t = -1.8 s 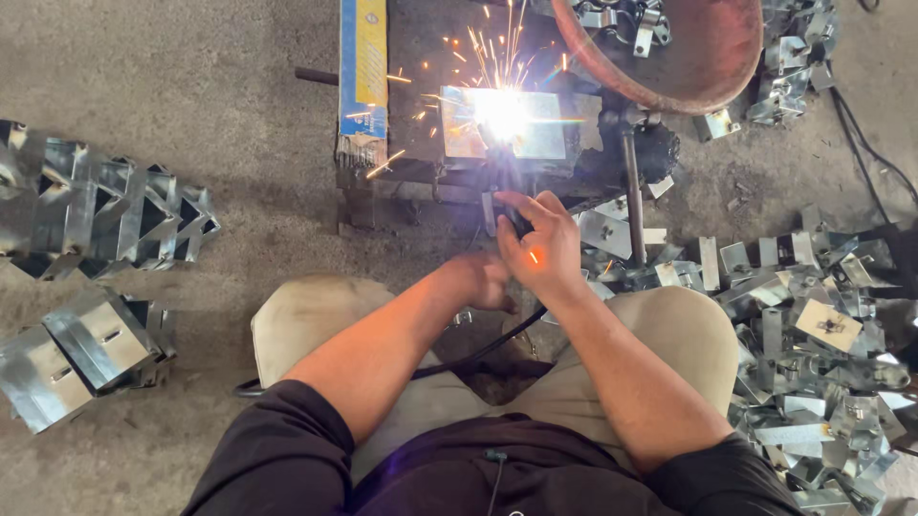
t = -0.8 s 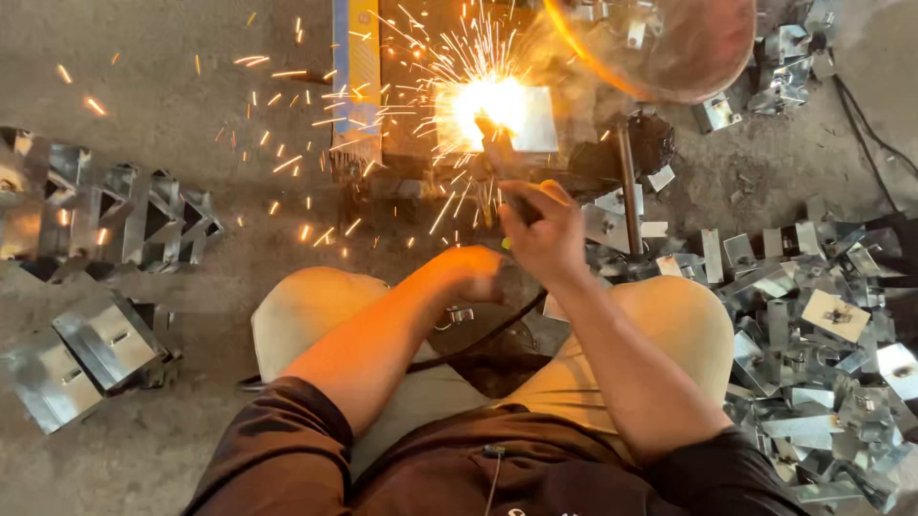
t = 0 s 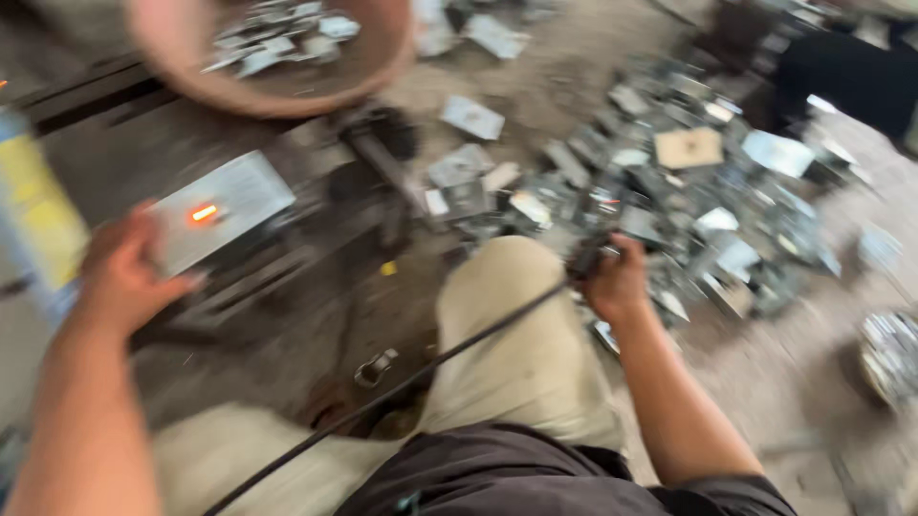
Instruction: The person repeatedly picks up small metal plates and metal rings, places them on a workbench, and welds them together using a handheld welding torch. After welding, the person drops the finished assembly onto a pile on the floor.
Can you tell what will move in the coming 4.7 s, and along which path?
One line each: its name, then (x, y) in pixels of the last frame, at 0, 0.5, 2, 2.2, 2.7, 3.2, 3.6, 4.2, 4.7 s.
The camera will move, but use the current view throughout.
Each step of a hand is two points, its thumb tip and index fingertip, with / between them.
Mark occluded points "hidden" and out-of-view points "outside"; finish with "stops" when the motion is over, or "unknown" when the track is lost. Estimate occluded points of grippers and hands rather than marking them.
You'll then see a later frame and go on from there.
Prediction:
black welding electrode holder: (594, 249) (613, 310) hidden hidden hidden hidden hidden hidden hidden
folded galvanized metal plate: (218, 212) (305, 260) hidden hidden hidden hidden hidden (619, 66) (619, 66)
folded galvanized metal plate: outside outside outside outside outside outside (261, 257) (272, 238) (243, 218)
left hand: (201, 279)/(162, 201) (349, 273)/(374, 201) outside outside outside outside (260, 276)/(230, 237) (286, 206)/(264, 179) (380, 75)/(354, 32)
right hand: (614, 239)/(585, 241) (624, 309)/(614, 329) (336, 276)/(331, 273) (305, 307)/(298, 299) (277, 325)/(269, 319) (328, 268)/(318, 256) (370, 231)/(365, 226) (349, 253)/(343, 245) (371, 227)/(366, 228)

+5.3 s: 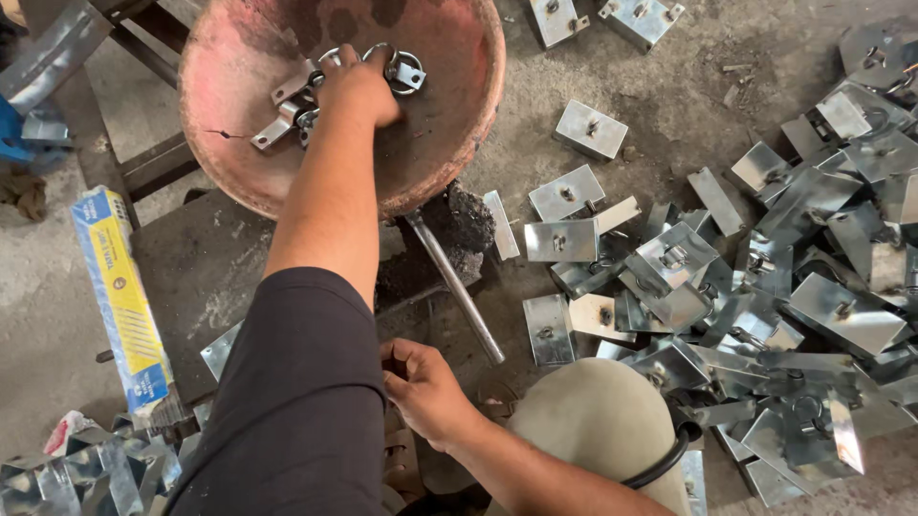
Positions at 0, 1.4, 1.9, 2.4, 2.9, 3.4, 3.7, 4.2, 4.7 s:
folded galvanized metal plate: (224, 353) (224, 353) (224, 353) (224, 353) (224, 353) (224, 353) (224, 353) (224, 353) (273, 403)
metal ring with clip: (341, 60) (318, 397) (224, 373) (223, 362) (217, 359) (211, 355) (219, 355) (254, 352) (245, 387)
metal-handled hammer: (448, 280) (448, 280) (448, 280) (414, 263) outside outside outside outside (252, 496)
left hand: (388, 112)/(384, 47) (296, 418)/(288, 416) (189, 359)/(207, 357) (194, 340)/(190, 333) (186, 340)/(192, 333) (186, 336)/(181, 325) (203, 338)/(196, 321) (238, 341)/(218, 309) (219, 370)/(199, 364)
right hand: (368, 369)/(359, 365) (338, 397)/(329, 381) (359, 383)/(350, 340) (463, 309)/(477, 271) outside (376, 463)/(403, 454) outside/(373, 507) (380, 442)/(414, 446) (464, 342)/(480, 313)

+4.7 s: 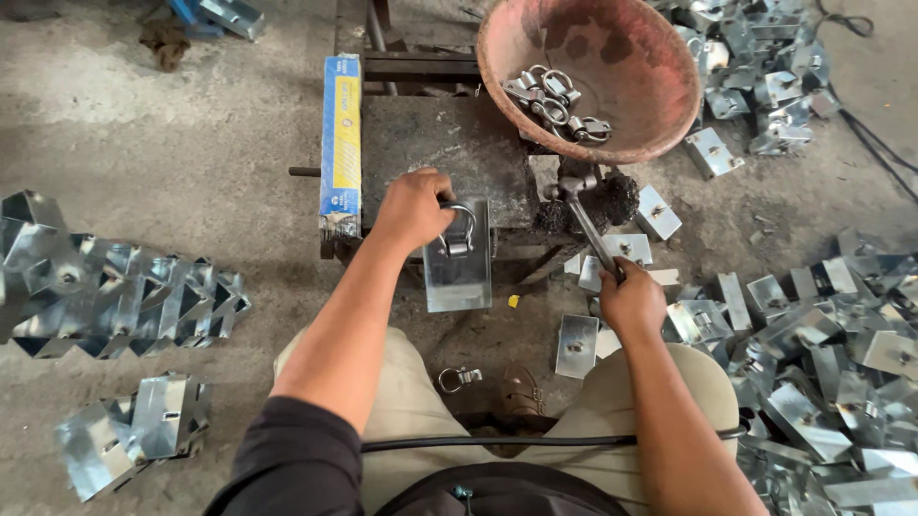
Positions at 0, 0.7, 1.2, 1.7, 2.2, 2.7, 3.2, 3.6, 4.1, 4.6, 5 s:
black welding electrode holder: hidden hidden (774, 373) (750, 354) (598, 203) (509, 206) (496, 205) (495, 203) (493, 208) (493, 210) (506, 205)
folded galvanized metal plate: (458, 255) (447, 195) (450, 171) stops
left hand: (449, 209)/(441, 198) (456, 279)/(446, 265) (449, 165)/(452, 159) (452, 161)/(444, 157) (444, 156)/(442, 148) (444, 156)/(441, 152) (444, 158)/(442, 155) (437, 157)/(438, 150) stops
right hand: (604, 271)/(615, 259) (591, 261)/(609, 243) (755, 370)/(778, 370) (752, 355)/(753, 342) (626, 205)/(606, 202) (500, 232)/(521, 207) (483, 239)/(510, 209) (480, 239)/(508, 204) (477, 241)/(504, 207) (477, 242)/(505, 208) (489, 233)/(520, 198)

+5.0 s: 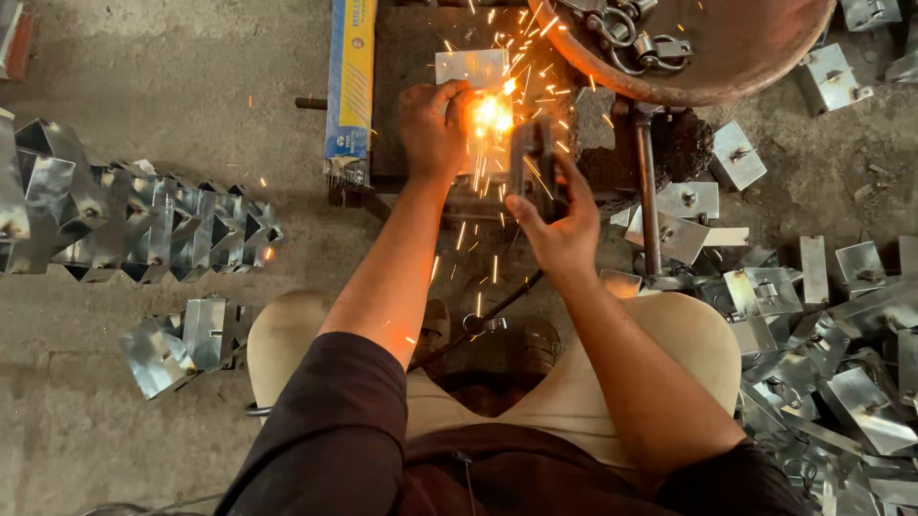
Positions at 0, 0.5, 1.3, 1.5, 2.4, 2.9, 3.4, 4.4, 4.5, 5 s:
black welding electrode holder: (536, 165) (560, 147) (558, 147) (568, 157) (560, 163) (508, 178) (502, 180) (500, 178) (498, 176) (614, 191)
folded galvanized metal plate: (473, 110) (473, 110) (465, 120) (451, 118) (462, 152) (466, 136) (469, 134) (469, 131) (471, 130) (461, 141)
small metal pin: hidden (478, 95) (457, 114) (457, 114) hidden hidden hidden hidden hidden hidden
left hand: (461, 97)/(465, 89) (465, 99)/(464, 93) (519, 182)/(434, 143) (485, 166)/(413, 136) (415, 200)/(402, 99) (408, 197)/(397, 99) (411, 191)/(398, 93) (411, 188)/(399, 93) (414, 185)/(396, 84) (326, 182)/(319, 187)
right hand: (512, 200)/(557, 155) (535, 187)/(575, 150) (541, 191)/(569, 155) (549, 196)/(575, 158) (553, 192)/(583, 159) (496, 212)/(524, 180) (495, 210)/(515, 181) (493, 210)/(516, 178) (494, 208)/(517, 175) (608, 219)/(602, 168)

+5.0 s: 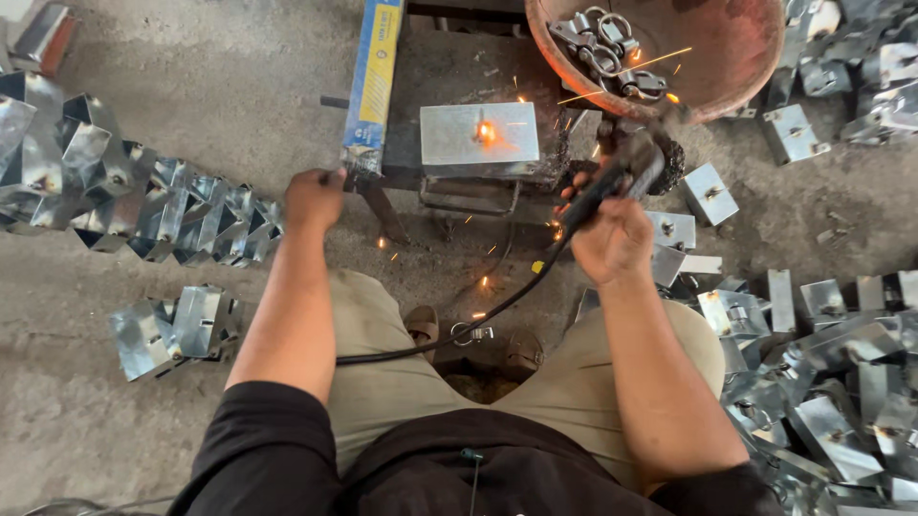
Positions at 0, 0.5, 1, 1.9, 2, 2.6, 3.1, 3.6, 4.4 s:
black welding electrode holder: (610, 183) (606, 277) (631, 265) (578, 288) (579, 295) (587, 286) (546, 341) (457, 332) (436, 309)
welding electrode rod: hidden (346, 178) (329, 229) (431, 307) (433, 312) (448, 301) (433, 197) (423, 230) (407, 211)
left hand: (345, 176)/(336, 182) (351, 176)/(344, 177) (331, 281)/(316, 280) (457, 303)/(461, 294) (467, 305)/(470, 295) (467, 307)/(474, 292) (397, 191)/(383, 183) (490, 289)/(496, 273) (479, 289)/(485, 270)
right hand: (605, 206)/(600, 166) (585, 287)/(619, 253) (602, 287)/(621, 272) (558, 310)/(588, 281) (560, 312)/(588, 283) (568, 307)/(592, 273) (543, 373)/(546, 319) (439, 373)/(466, 309) (428, 340)/(437, 268)

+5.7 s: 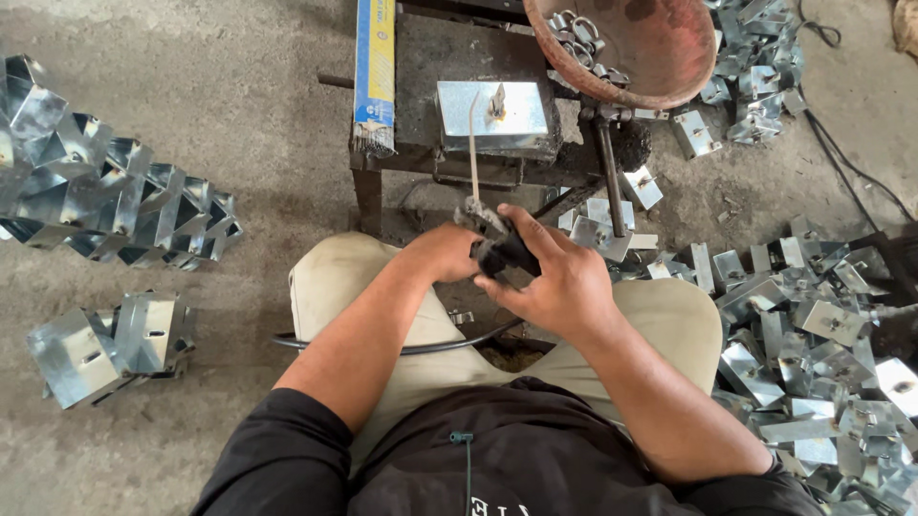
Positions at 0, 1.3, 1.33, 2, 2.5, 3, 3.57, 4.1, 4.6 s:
black welding electrode holder: (499, 244) (578, 202) (581, 204) (505, 251) (501, 251) stops
welding electrode rod: (473, 149) (533, 122) (538, 126) (479, 154) (478, 161) (477, 162) (478, 161) (477, 161) (470, 156)
right hand: (482, 279)/(509, 198) (530, 244)/(574, 212) (531, 242)/(574, 213) (493, 285)/(514, 226) (489, 284)/(512, 224) (489, 282)/(509, 224) (488, 280)/(508, 221) stops

